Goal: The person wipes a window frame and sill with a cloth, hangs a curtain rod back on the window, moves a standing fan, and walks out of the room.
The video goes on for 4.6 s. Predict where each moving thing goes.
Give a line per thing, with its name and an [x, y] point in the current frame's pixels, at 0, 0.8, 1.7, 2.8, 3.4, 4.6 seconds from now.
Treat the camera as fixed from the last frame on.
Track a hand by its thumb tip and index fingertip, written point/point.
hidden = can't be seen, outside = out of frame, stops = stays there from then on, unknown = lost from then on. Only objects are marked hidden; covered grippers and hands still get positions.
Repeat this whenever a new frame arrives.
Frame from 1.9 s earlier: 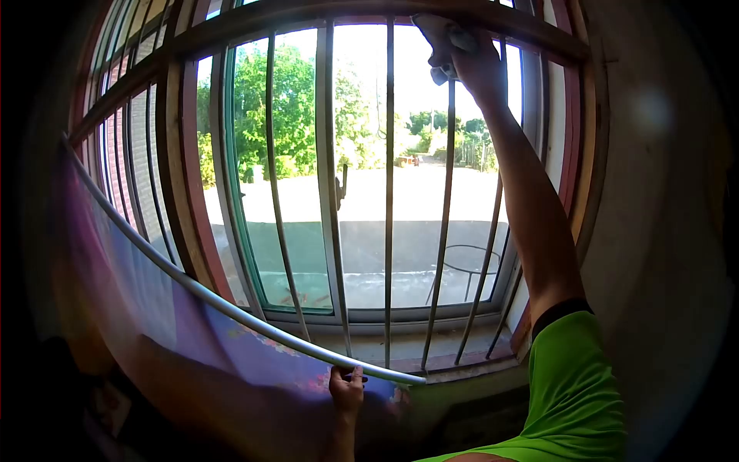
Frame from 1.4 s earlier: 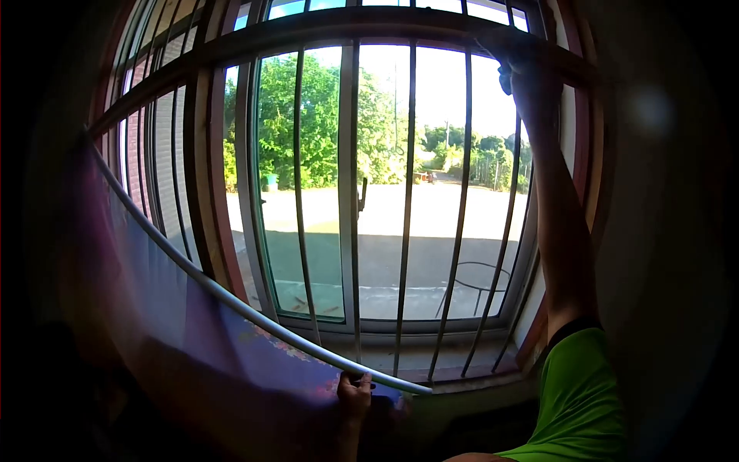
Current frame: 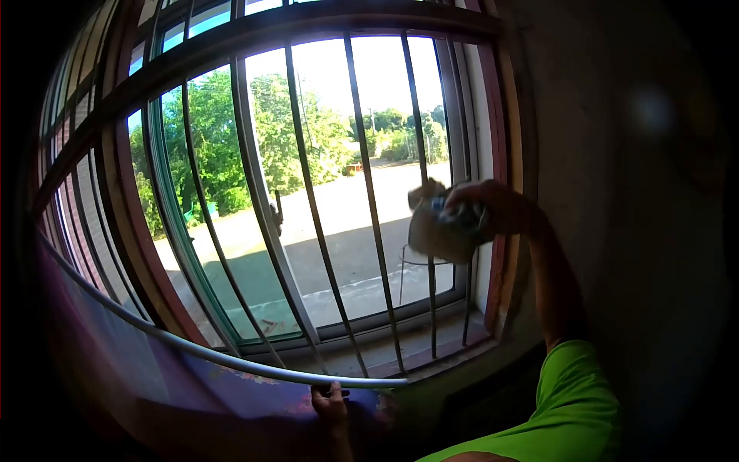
teal patterned cloth: [445, 225] [493, 281] [396, 382] [442, 344] [294, 331] [349, 314]
white curtain rod with purple curtain: [185, 344] [195, 348] [202, 344] stops
left hand: [335, 382]/[329, 380] [347, 387]/[343, 385] [389, 390]/[375, 366] [430, 358]/[414, 339] [289, 329]/[267, 325] [349, 346]/[332, 301]
right hand: [465, 231]/[447, 210] [497, 268]/[491, 256] [401, 395]/[382, 363] [451, 349]/[447, 322] [468, 249]/[475, 227] [369, 315]/[364, 290]

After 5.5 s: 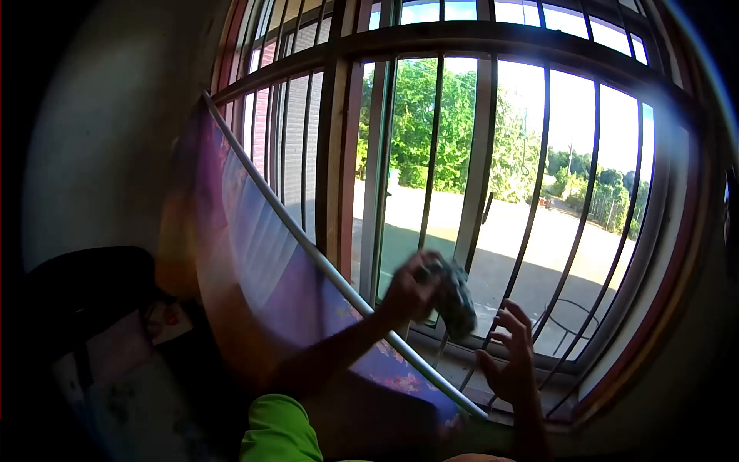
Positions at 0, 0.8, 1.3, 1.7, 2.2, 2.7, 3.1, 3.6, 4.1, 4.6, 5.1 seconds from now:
teal patterned cloth: [450, 296] [499, 60] [545, 73] [422, 60] [377, 75] [349, 216] [350, 176] [348, 214] [349, 43] [491, 50] [569, 78]
left hand: [442, 276]/[440, 256] [505, 62]/[501, 57] [556, 95]/[561, 61] [408, 68]/[406, 43] [368, 79]/[368, 65] [346, 233]/[353, 227] [340, 183]/[352, 178] [335, 198]/[350, 194] [348, 43]/[339, 43] [502, 44]/[486, 41] [569, 81]/[566, 64]
right hand: [481, 351]/[501, 316] [503, 428]/[512, 417] [494, 453]/[502, 443] outside/[500, 458] outside/[481, 456] outside/[470, 457] outside/[471, 460] [462, 460]/[470, 451] [458, 460]/[468, 451] outside/[482, 458] outside

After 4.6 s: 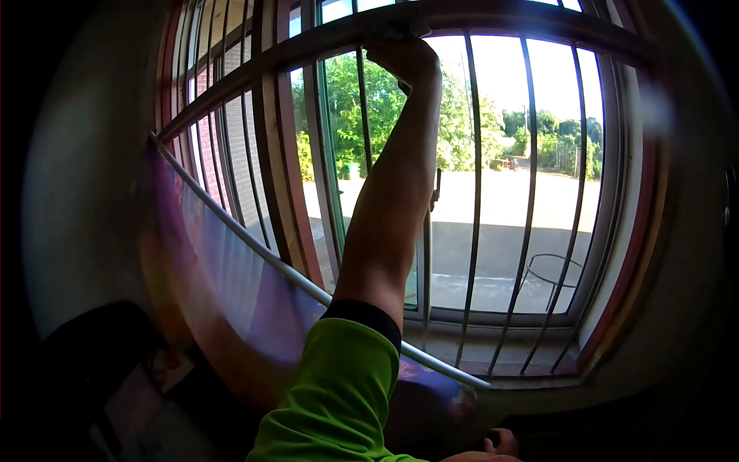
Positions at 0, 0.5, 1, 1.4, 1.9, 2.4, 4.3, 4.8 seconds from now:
teal patterned cloth: [398, 29] [484, 36] [446, 53] [513, 41] [571, 72] [598, 69] [593, 2] [659, 91]
left hand: [407, 20]/[393, 21] [485, 39]/[478, 23] [428, 30]/[419, 30] [510, 31]/[508, 29] [569, 56]/[569, 49] [618, 58]/[617, 45] outside [668, 104]/[669, 83]
right hand: [489, 438]/[496, 428] [523, 448]/[531, 437] outside/[530, 457] [527, 450]/[534, 442] [540, 453]/[547, 444] [576, 447]/[579, 440] [549, 452]/[557, 445] [587, 438]/[591, 431]

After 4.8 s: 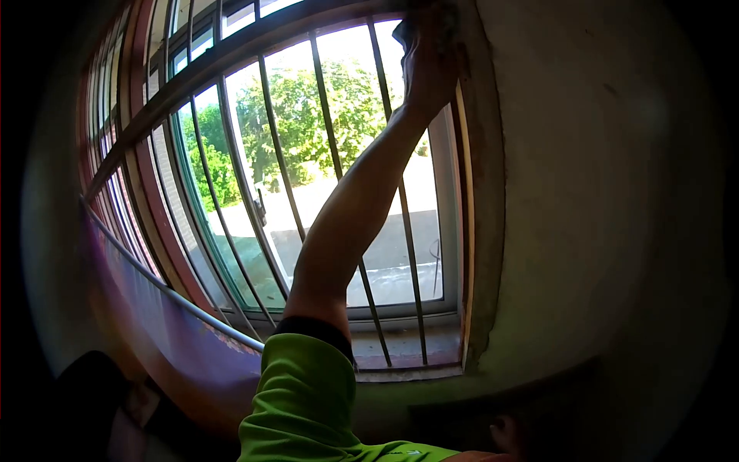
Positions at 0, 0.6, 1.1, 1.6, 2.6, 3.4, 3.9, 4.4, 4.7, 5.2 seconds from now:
teal patterned cloth: [421, 29] [455, 238] [457, 334] [465, 404] [280, 339] [261, 360] [264, 362] [215, 327] [237, 359] [231, 354]
white curtain rod with purple curtain: [179, 300] [179, 300] [179, 300] [179, 300] [179, 300] [166, 337] [163, 345] [162, 347] [151, 343] [148, 342]
left hand: [444, 38]/[439, 10] [470, 149]/[460, 129] [472, 348]/[456, 330] [461, 419]/[457, 396] [265, 369]/[267, 364] [259, 386]/[260, 386] [249, 398]/[250, 399] [249, 403]/[250, 404] [248, 406]/[250, 407] [249, 413]/[251, 413]
right hand: [491, 428]/[497, 419] [504, 451]/[510, 442] [493, 452]/[497, 443] [474, 414]/[475, 400] [282, 341]/[283, 331] [263, 349]/[264, 334] [263, 349]/[267, 341] [216, 315]/[220, 303] [239, 350]/[244, 344] [235, 354]/[235, 350]

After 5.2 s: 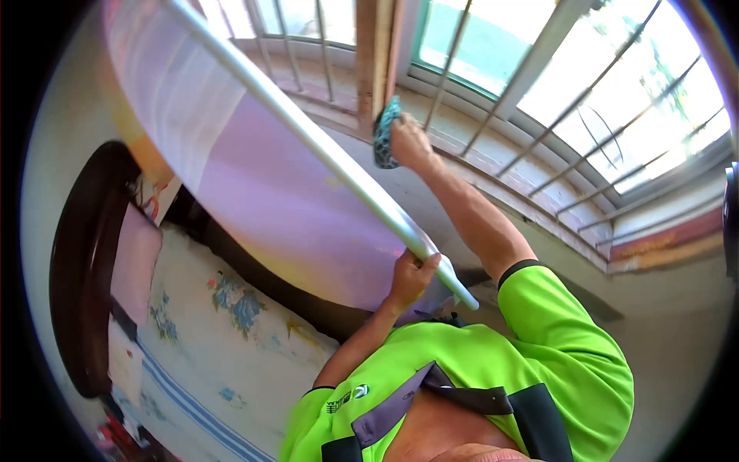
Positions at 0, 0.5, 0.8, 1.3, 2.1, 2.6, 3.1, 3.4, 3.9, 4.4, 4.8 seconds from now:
teal patterned cloth: [387, 134] [488, 202] [524, 225] [564, 241] [590, 249] [556, 220] [583, 237] [585, 249] [533, 207] [604, 261] [567, 238]
white curtain rod with purple curtain: [318, 141] [319, 157] [321, 159] [333, 170] [337, 165] [336, 164] [339, 163] [343, 170] stops
left hand: [440, 258]/[436, 254] [439, 257]/[435, 257] [439, 257]/[436, 255] [452, 254]/[450, 251] [462, 248]/[460, 247] [461, 251]/[459, 250] [462, 249]/[462, 249] [462, 248]/[461, 247] stops
right hand: [397, 137]/[396, 129] [501, 204]/[503, 190] [540, 223]/[546, 215] [573, 237]/[580, 240] [604, 249]/[605, 251] [560, 214]/[567, 215] [575, 244]/[583, 244] [586, 252]/[593, 251] [537, 223]/[541, 219] [601, 264]/[608, 263] [571, 246]/[578, 243]

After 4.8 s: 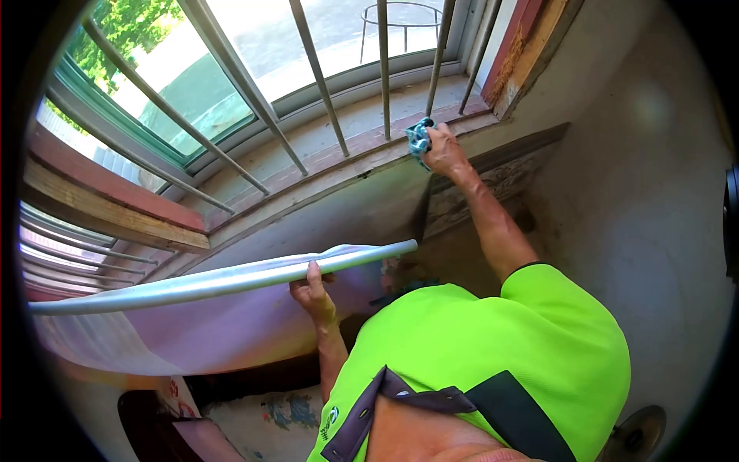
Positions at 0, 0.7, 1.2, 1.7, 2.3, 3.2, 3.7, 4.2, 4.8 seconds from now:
teal patterned cloth: [419, 140] [384, 148] [471, 114] [473, 111] [354, 149] [215, 230] [223, 224] [283, 195] [397, 170]
white curtain rod with purple curtain: [219, 285] [218, 291] [220, 292] [221, 289] [206, 291] [186, 289] [183, 288] [192, 289] [199, 292]
right hand: [429, 141]/[434, 132] [403, 151]/[404, 143] [471, 123]/[475, 115] [471, 120]/[479, 111] [363, 160]/[358, 148] [226, 241]/[219, 237] [236, 228]/[235, 224] [304, 196]/[284, 186] [413, 153]/[408, 144]

